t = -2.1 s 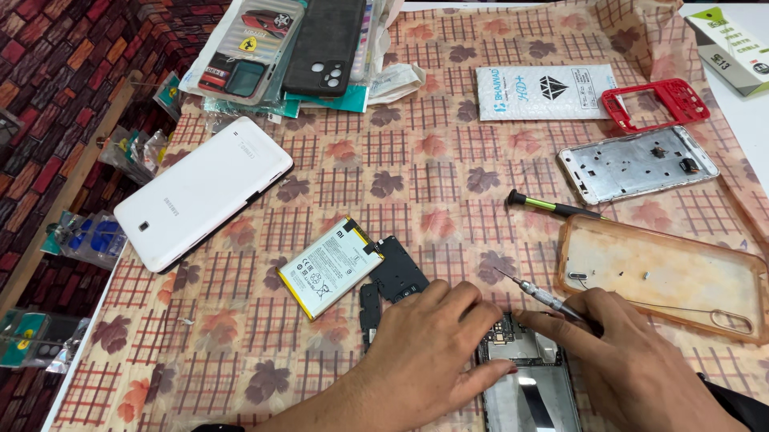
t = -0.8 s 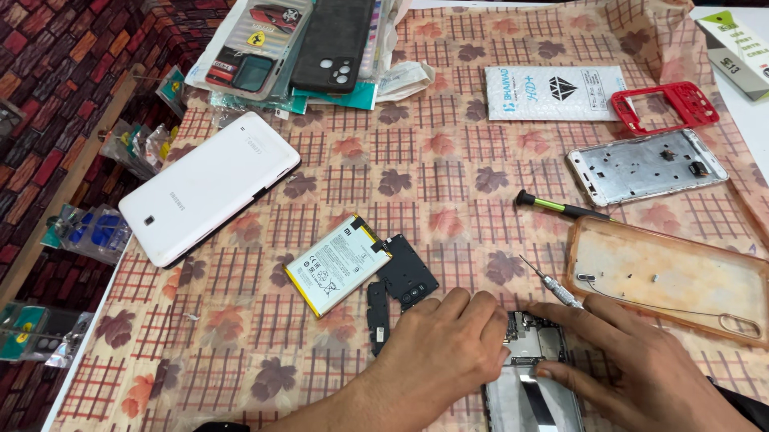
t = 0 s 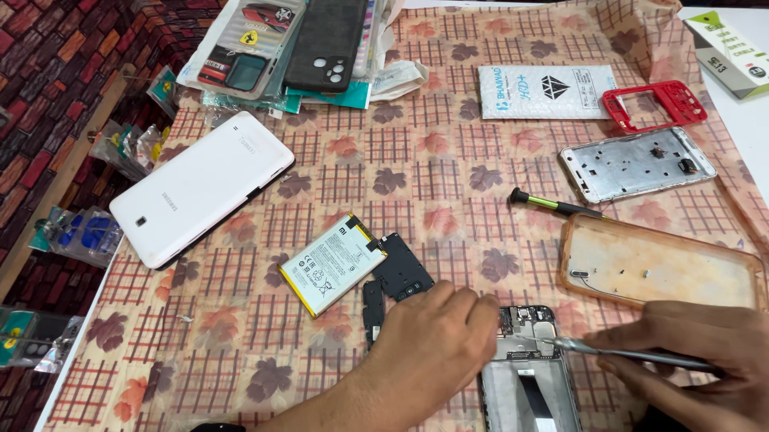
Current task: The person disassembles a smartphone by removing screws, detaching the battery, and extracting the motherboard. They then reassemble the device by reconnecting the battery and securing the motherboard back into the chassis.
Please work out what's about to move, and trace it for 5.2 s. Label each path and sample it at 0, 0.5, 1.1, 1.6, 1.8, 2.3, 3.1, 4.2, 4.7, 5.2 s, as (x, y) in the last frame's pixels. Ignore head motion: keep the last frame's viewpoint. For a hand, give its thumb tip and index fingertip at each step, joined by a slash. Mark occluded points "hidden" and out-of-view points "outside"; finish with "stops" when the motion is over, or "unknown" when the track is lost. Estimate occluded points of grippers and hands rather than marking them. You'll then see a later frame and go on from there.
silver precision screwdriver: (619, 353) (569, 376) (560, 393) (566, 395) (566, 392) (568, 394) (619, 281) (558, 335) (559, 335) (594, 287)
phone motherboard: (524, 334) (523, 336) (526, 333) (526, 336) (525, 335) (520, 334) (518, 301) (529, 355) (528, 354) (514, 313)
left hand: (481, 335)/(481, 314) (484, 340)/(484, 321) (488, 341)/(488, 317) (488, 337)/(484, 322) (487, 338)/(485, 320) (512, 377)/(488, 311) (495, 307)/(496, 303) (525, 393)/(533, 342) (518, 385)/(534, 333) (497, 331)/(510, 303)
right hand: (619, 364)/(603, 336) (580, 389)/(588, 384) (586, 410)/(570, 395) (591, 412)/(572, 401) (591, 412)/(566, 399) (593, 422)/(564, 401) (632, 338)/(601, 314) (565, 372)/(567, 369) (568, 379)/(571, 371) (586, 339)/(575, 313)

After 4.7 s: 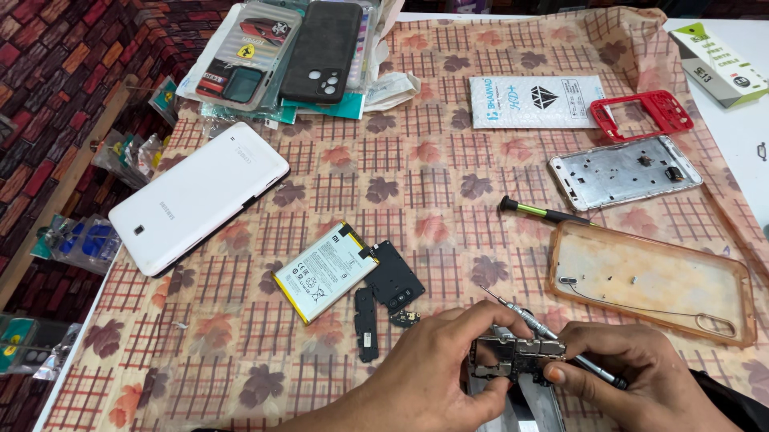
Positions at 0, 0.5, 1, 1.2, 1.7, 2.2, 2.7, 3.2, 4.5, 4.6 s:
silver precision screwdriver: (548, 336) (580, 288) (564, 304) (569, 308) (554, 324) (542, 330) (540, 332) (537, 333) (599, 343) (620, 348)
phone motherboard: (517, 355) (502, 316) (507, 335) (510, 336) (500, 332) (504, 344) (502, 338) (502, 340) (474, 234) (474, 234)
small charging circuit board: (406, 318) hidden hidden hidden hidden hidden hidden hidden (417, 330) (421, 328)
left hand: (505, 386)/(520, 334) (484, 332)/(496, 305) (486, 352)/(508, 321) (483, 353)/(511, 321) (469, 349)/(496, 302) (497, 376)/(502, 311) (495, 377)/(490, 302) (498, 387)/(490, 310) (408, 332)/(402, 301) (410, 335)/(402, 308)
right hand: (558, 380)/(560, 372) (573, 339)/(563, 314) (565, 350)/(551, 324) (570, 352)/(557, 327) (556, 364)/(562, 347) (553, 384)/(550, 365) (555, 382)/(555, 367) (554, 379)/(546, 361) (620, 345)/(591, 339) (640, 339)/(603, 349)

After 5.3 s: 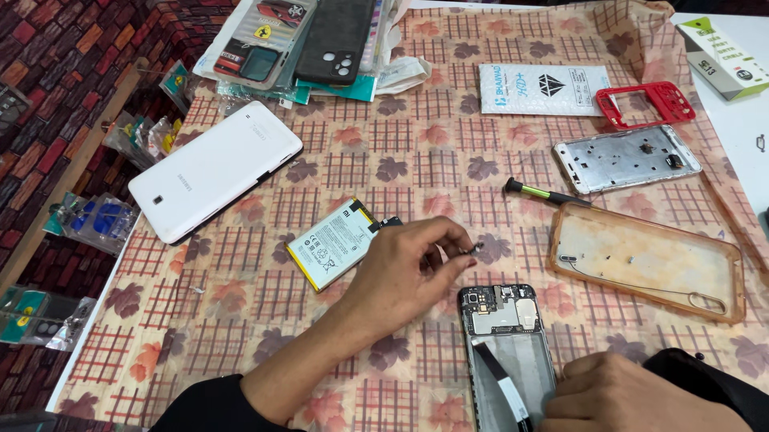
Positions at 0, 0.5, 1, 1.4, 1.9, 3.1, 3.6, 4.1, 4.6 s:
silver precision screwdriver: (616, 333) (610, 339) (614, 337) (615, 338) (621, 349) (599, 348) (598, 339) (590, 346) (586, 351)
open smartphone chassis: (509, 366) (495, 271) stops
small charging circuit board: (471, 250) (527, 327) (532, 334) (530, 333) (540, 340) (521, 341) (523, 338) (516, 342) (521, 345)
left hand: (471, 263)/(465, 251) (515, 322)/(525, 319) (519, 334)/(524, 323) (511, 326)/(528, 322) (527, 367)/(525, 346) (516, 358)/(515, 333) (515, 366)/(509, 331) stops
right hand: outside/(561, 429) (564, 351)/(560, 330) (561, 357)/(558, 339) (569, 351)/(558, 327) (565, 354)/(549, 324) (554, 359)/(546, 338) (563, 352)/(553, 334) (549, 367)/(545, 345) (548, 375)/(549, 349)

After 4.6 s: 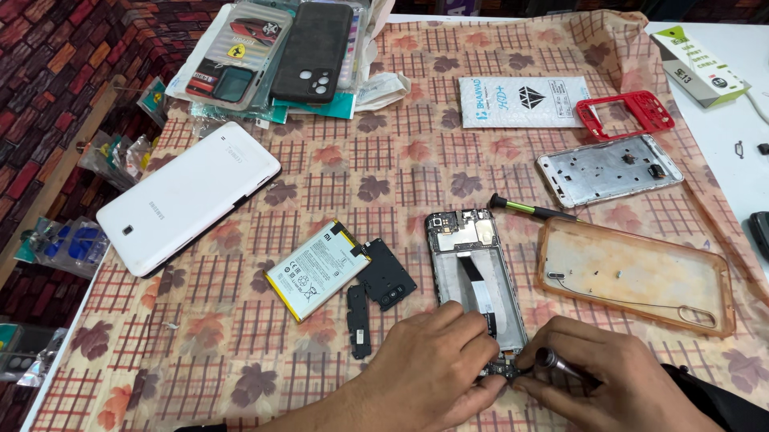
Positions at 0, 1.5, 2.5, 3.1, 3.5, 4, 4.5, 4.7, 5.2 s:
silver precision screwdriver: (567, 370) (600, 371) (595, 372) (594, 380) (602, 376) (594, 371) (605, 369) (605, 357) (547, 363)
small charging circuit board: (502, 368) (518, 359) (521, 359) (523, 358) (523, 357) (522, 361) (522, 358) (523, 358) (514, 363)
left hand: (495, 392)/(483, 357) (507, 384)/(482, 367) (492, 390)/(497, 371) (492, 389)/(501, 362) (493, 389)/(502, 361) (503, 382)/(504, 361) (501, 386)/(502, 363) (503, 385)/(503, 357) (502, 389)/(495, 363)
right hand: (531, 397)/(531, 369) (630, 365)/(595, 363) (620, 368)/(593, 369) (610, 377)/(583, 379) (623, 375)/(590, 373) (613, 367)/(583, 364) (630, 371)/(601, 369) (603, 365)/(586, 346) (542, 380)/(528, 349)

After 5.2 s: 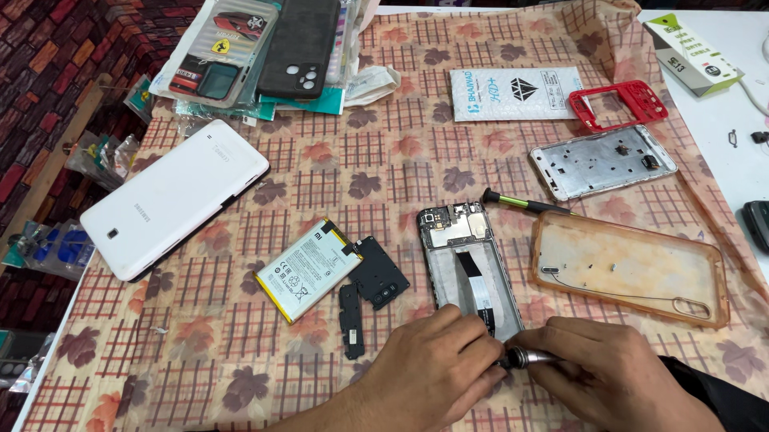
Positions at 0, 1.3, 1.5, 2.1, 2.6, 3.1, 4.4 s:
silver precision screwdriver: (541, 358) (527, 385) (520, 392) (554, 346) (568, 327) (555, 332) (545, 340)
white battery with yellow edges: (309, 270) (309, 270) (309, 270) (309, 270) (334, 254) (318, 278) (466, 300)
left hand: (495, 385)/(488, 359) (496, 385)/(484, 372) (498, 386)/(489, 369) (478, 344)/(474, 330) (351, 252)/(331, 222) (313, 323)/(308, 229) (454, 303)/(445, 250)
right hand: (536, 375)/(522, 344) (545, 394)/(535, 370) (541, 398)/(528, 367) (561, 361)/(532, 339) (559, 339)/(545, 318) (547, 342)/(534, 318) (529, 350)/(524, 321)

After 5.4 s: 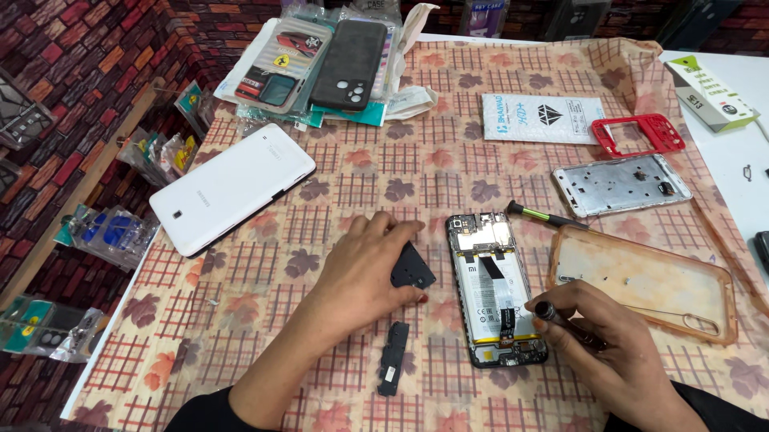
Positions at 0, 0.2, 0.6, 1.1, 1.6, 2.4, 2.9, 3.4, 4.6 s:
silver precision screwdriver: (572, 328) (570, 327) (558, 331) (555, 336) (557, 336) (555, 337) (556, 339) (557, 343) (576, 334)
black motherboard cover plate: (411, 268) (412, 267) (430, 273) (427, 272) (427, 272) (427, 272) (427, 272) (427, 259) (430, 256)
narrow black speaker module: (393, 359) (393, 359) (393, 359) (394, 362) (403, 356) (402, 357) (403, 357) (403, 355) (503, 339)
left hand: (419, 302)/(413, 224) (416, 302)/(416, 218) (432, 278)/(434, 235) (389, 342)/(391, 331) (391, 308)/(394, 307) (413, 335)/(402, 319) (414, 330)/(401, 318) (411, 293)/(397, 290) (494, 349)/(499, 334)
right hand: (545, 327)/(540, 313) (543, 327)/(539, 313) (538, 336)/(536, 318) (535, 342)/(534, 325) (540, 343)/(534, 325) (539, 345)/(530, 327) (537, 345)/(529, 329) (542, 352)/(529, 332) (555, 342)/(544, 323)

